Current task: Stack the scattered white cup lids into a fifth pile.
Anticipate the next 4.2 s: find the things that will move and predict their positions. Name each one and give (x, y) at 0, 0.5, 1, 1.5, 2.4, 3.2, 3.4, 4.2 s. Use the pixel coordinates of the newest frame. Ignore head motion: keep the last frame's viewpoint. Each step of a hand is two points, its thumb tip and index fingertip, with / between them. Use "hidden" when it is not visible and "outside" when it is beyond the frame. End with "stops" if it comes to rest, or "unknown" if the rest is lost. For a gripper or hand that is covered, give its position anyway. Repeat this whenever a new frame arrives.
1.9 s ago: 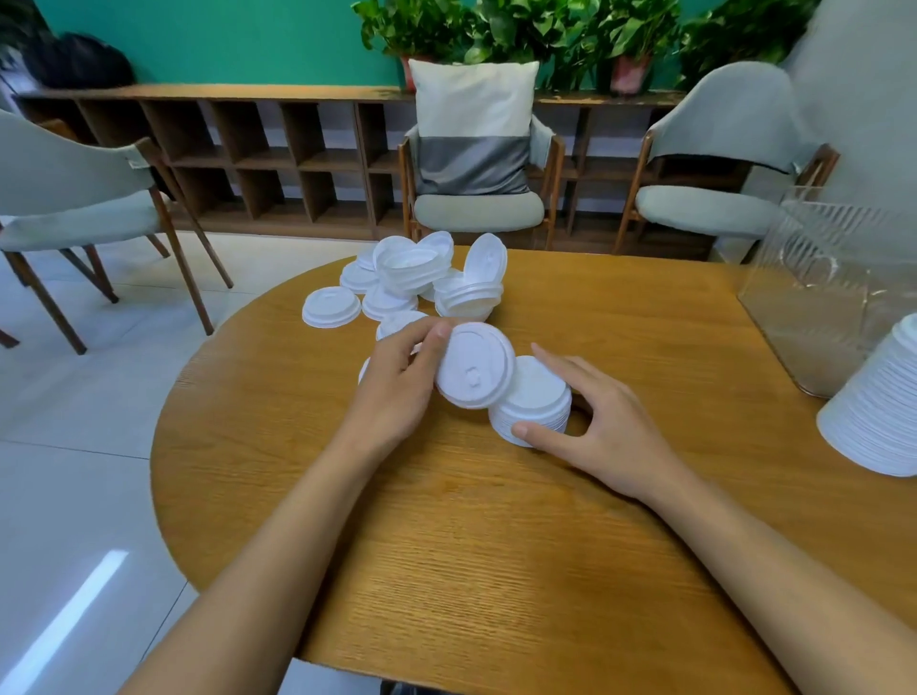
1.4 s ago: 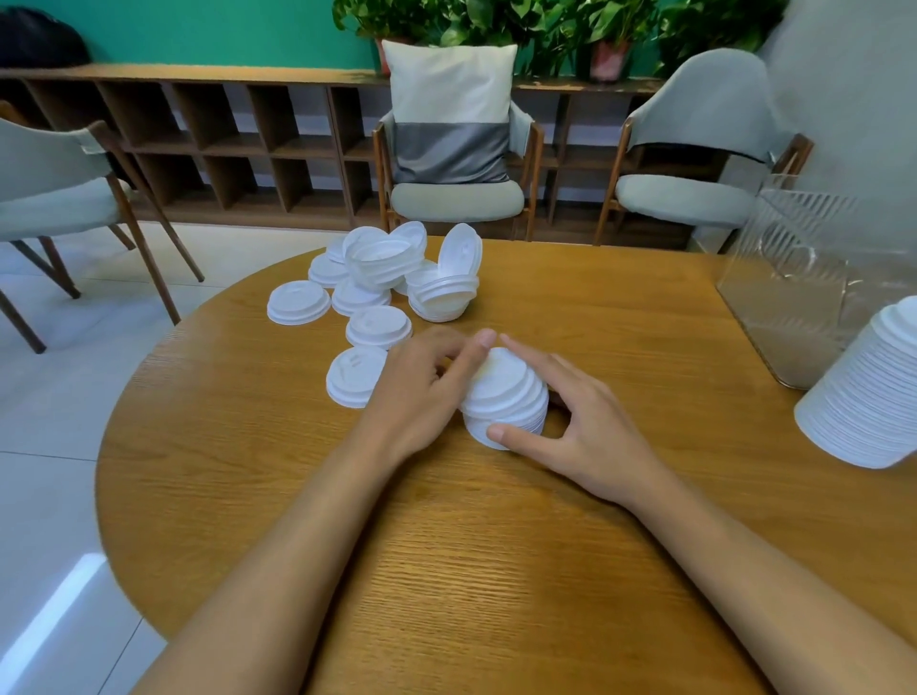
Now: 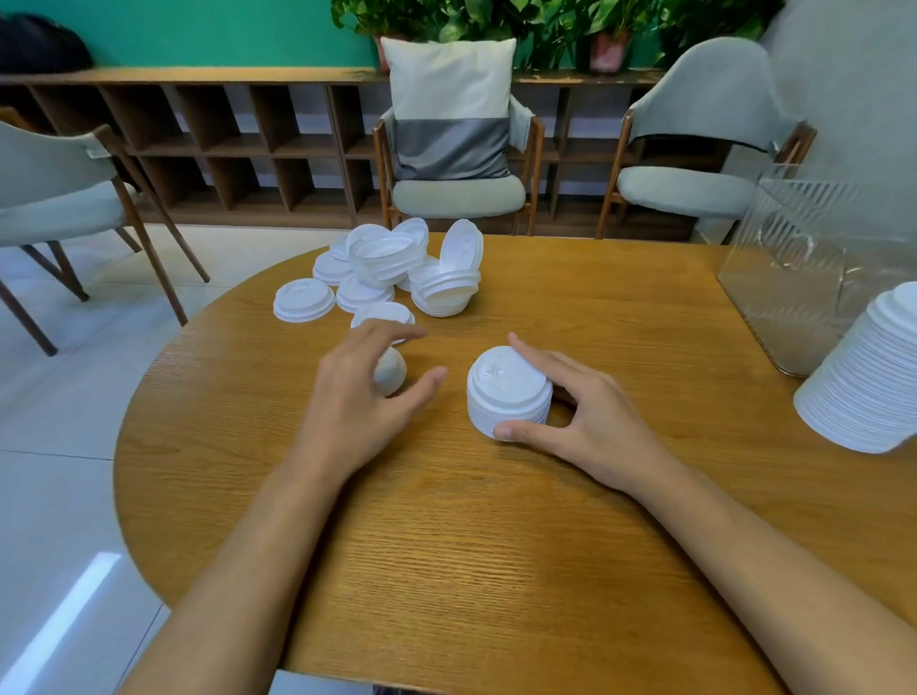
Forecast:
white cup lid: (385, 371) (386, 369) (496, 371) (508, 368) (509, 374) hidden hidden hidden
white cup lid: (383, 317) (383, 317) (383, 317) (383, 317) (395, 324) (494, 360) (506, 370) (507, 372)
left hand: (443, 372)/(425, 335) (406, 389)/(377, 338) (523, 395)/(484, 322) (521, 392)/(492, 332) (420, 336)/(390, 314) (488, 382)/(474, 327) (493, 397)/(487, 327) (515, 405)/(490, 337)
right hand: (500, 437)/(508, 335) (497, 431)/(507, 339) (499, 424)/(514, 319) (497, 424)/(511, 326) (498, 425)/(510, 332) (496, 420)/(518, 314) (496, 421)/(514, 318) (501, 429)/(510, 328)

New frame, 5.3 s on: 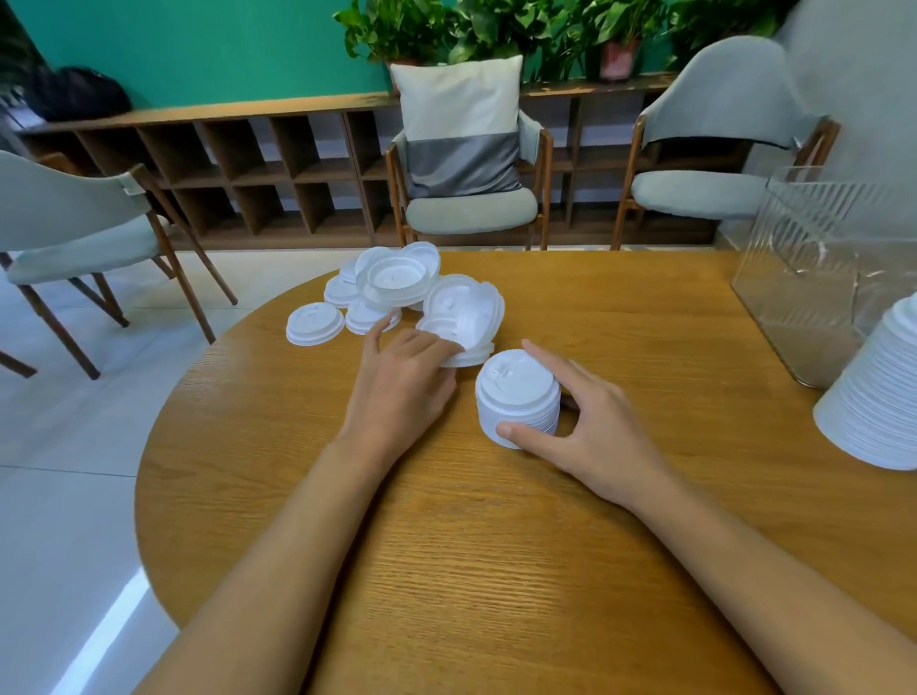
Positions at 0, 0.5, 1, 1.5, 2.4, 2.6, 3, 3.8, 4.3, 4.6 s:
white cup lid: (450, 327) (441, 352) (494, 369) (502, 378) (512, 382) (512, 380) (516, 382) (516, 382) hidden hidden
white cup lid: hidden hidden (428, 375) (428, 375) (428, 375) (428, 375) (428, 375) (452, 333) (503, 365) (509, 376)
white cup lid: (480, 314) (497, 342) stops
left hand: (439, 374)/(451, 354) (413, 346)/(422, 330) (464, 363)/(469, 344) (491, 405)/(503, 334) (532, 406)/(502, 354) (533, 414)/(498, 363) (483, 377)/(473, 348) (414, 336)/(426, 329) (472, 368)/(479, 345) (493, 390)/(494, 336)

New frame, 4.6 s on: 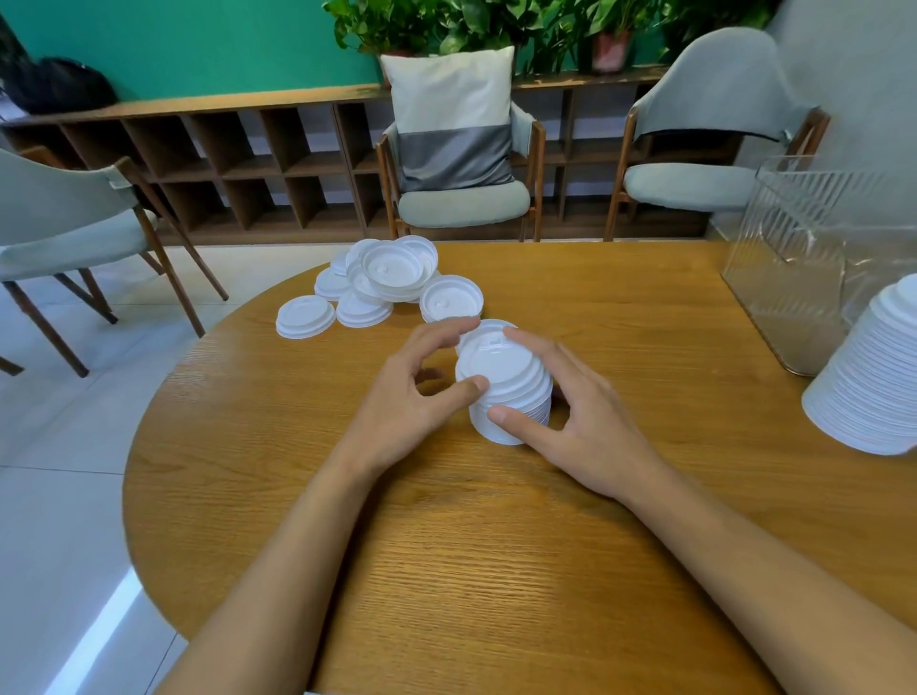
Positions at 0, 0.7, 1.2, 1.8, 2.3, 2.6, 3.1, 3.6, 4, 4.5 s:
white cup lid: (499, 364) (501, 371) (506, 374) (576, 362) (576, 362) (576, 362) hidden hidden hidden hidden
white cup lid: (487, 328) (487, 328) (487, 328) (498, 343) (505, 342) (494, 327) (546, 345) (560, 353) (570, 354) (573, 360)
left hand: (484, 380)/(485, 327) (516, 394)/(487, 345) (520, 405)/(496, 351) (502, 373)/(502, 349) (490, 358)/(499, 337) (487, 346)/(481, 317) (529, 348)/(523, 319) (551, 355)/(539, 335) (582, 380)/(549, 318) (597, 386)/(552, 336)
right hand: (494, 412)/(504, 335) (494, 423)/(505, 335) (494, 425)/(506, 340) (564, 414)/(572, 330) (559, 410)/(571, 329) (561, 403)/(574, 329) (560, 400)/(582, 304) (557, 405)/(572, 319) (555, 406)/(577, 307) (557, 411)/(575, 316)

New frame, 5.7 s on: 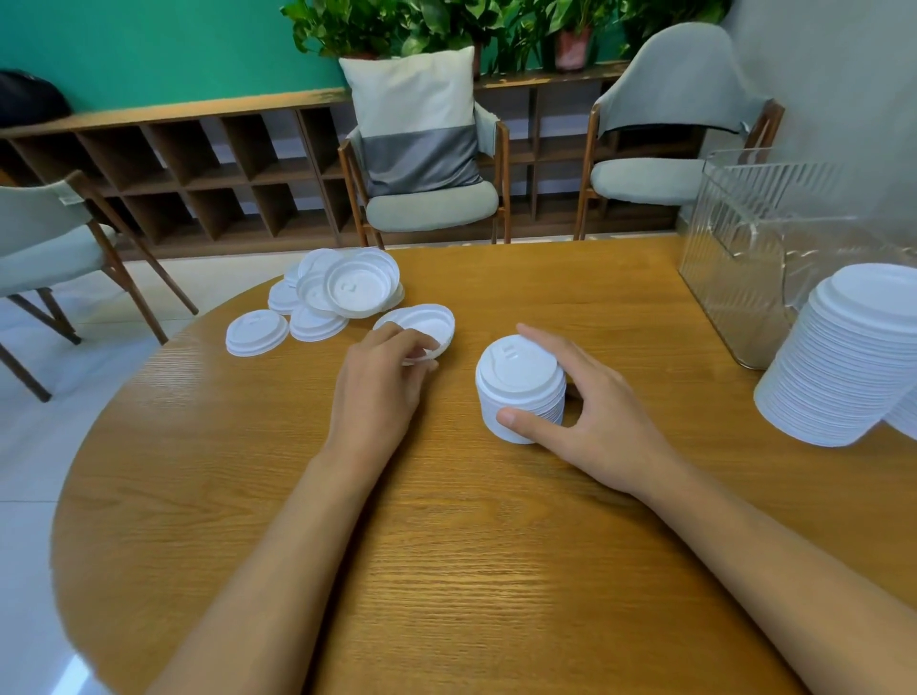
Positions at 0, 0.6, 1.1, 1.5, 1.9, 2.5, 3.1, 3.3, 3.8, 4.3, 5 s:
white cup lid: (423, 331) (483, 338) (508, 365) (513, 365) (514, 366) (513, 368) (518, 367) (518, 367) (518, 367) hidden hidden
white cup lid: (390, 321) (390, 321) (390, 321) (390, 321) (390, 321) (390, 321) (427, 348) (443, 346) (457, 316) (502, 366) (506, 372)
left hand: (423, 366)/(430, 347) (460, 344)/(462, 302) (501, 386)/(506, 318) (545, 384)/(506, 331) (542, 390)/(504, 327) (545, 389)/(497, 358) (427, 375)/(437, 356) (448, 367)/(447, 340) (419, 318)/(425, 295) (494, 379)/(501, 322) (512, 398)/(500, 319)
right hand: (505, 416)/(517, 327) (503, 407)/(526, 304) (504, 413)/(515, 322) (504, 417)/(516, 327) (501, 422)/(523, 312) (503, 424)/(512, 331) (501, 423)/(514, 331) (503, 421)/(517, 332) (504, 413)/(521, 321) (502, 419)/(509, 334) (496, 427)/(509, 327)

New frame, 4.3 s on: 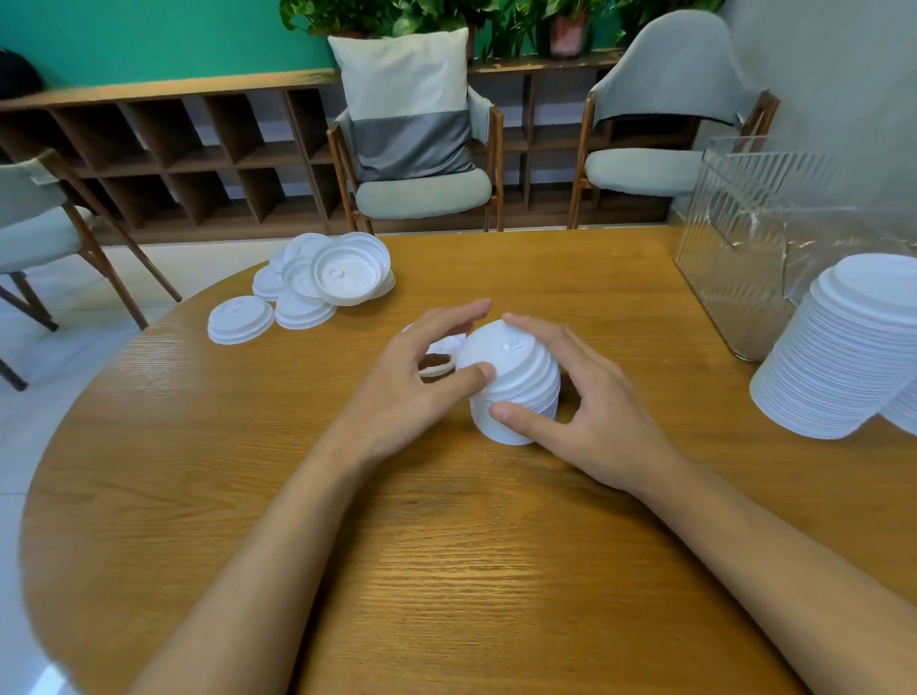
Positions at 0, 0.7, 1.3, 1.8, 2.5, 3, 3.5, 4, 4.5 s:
white cup lid: (499, 355) (503, 362) (506, 364) (518, 355) (518, 355) hidden hidden hidden hidden
white cup lid: (438, 353) (438, 353) (438, 353) (434, 346) (444, 303) (508, 348) (512, 354) (460, 334) (460, 334)
left hand: (488, 369)/(496, 311) (508, 389)/(496, 308) (535, 393)/(488, 346) (432, 378)/(449, 355) (428, 318)/(413, 272) (500, 363)/(489, 334) (528, 378)/(504, 317) (429, 320)/(432, 304) (338, 322)/(344, 287)
right hand: (497, 410)/(504, 323) (491, 419)/(505, 316) (493, 426)/(502, 324) (501, 408)/(516, 318) (500, 402)/(514, 319) (501, 403)/(518, 307) (498, 414)/(515, 307) (486, 418)/(504, 317) (427, 392)/(446, 297)

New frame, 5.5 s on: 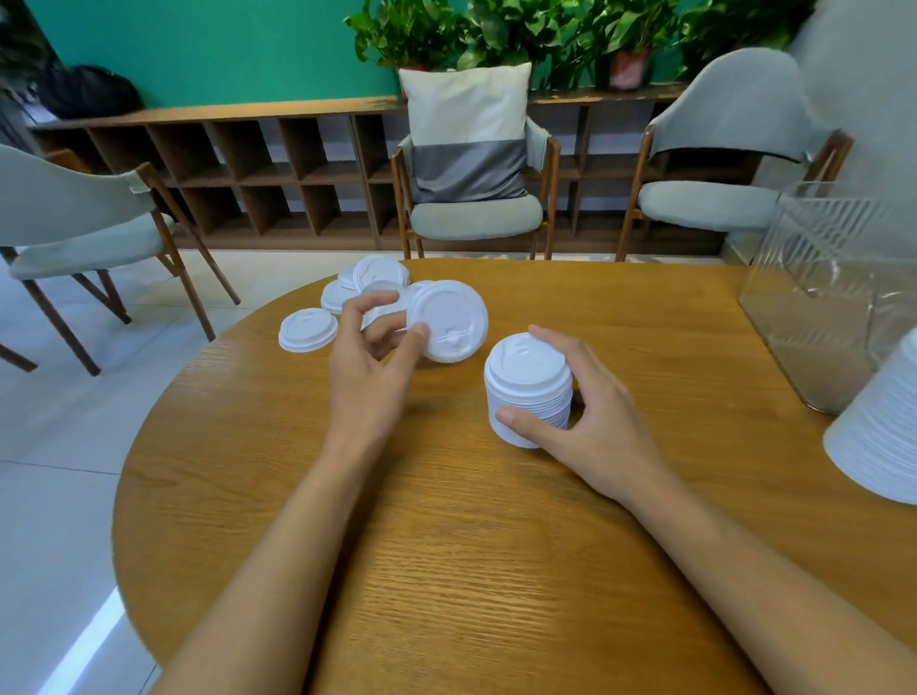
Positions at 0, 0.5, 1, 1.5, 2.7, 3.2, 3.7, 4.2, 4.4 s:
white cup lid: (447, 320) (500, 361) (506, 367) (513, 373) (521, 371) (521, 371) hidden hidden hidden
white cup lid: hidden (432, 326) (432, 326) (432, 326) (443, 337) (483, 342) (509, 363) stops
left hand: (420, 327)/(398, 301) (472, 337)/(490, 334) (496, 392)/(491, 310) (527, 400)/(500, 315) (446, 352)/(442, 319) (464, 337)/(472, 307) (505, 383)/(503, 322) (513, 393)/(504, 319) (534, 385)/(507, 330)
right hand: (505, 416)/(527, 334) (500, 423)/(518, 329) (500, 424)/(521, 331) (500, 423)/(521, 331) (498, 430)/(518, 342) (499, 415)/(528, 314) (499, 420)/(522, 330) (496, 420)/(525, 329) (494, 420)/(530, 320)

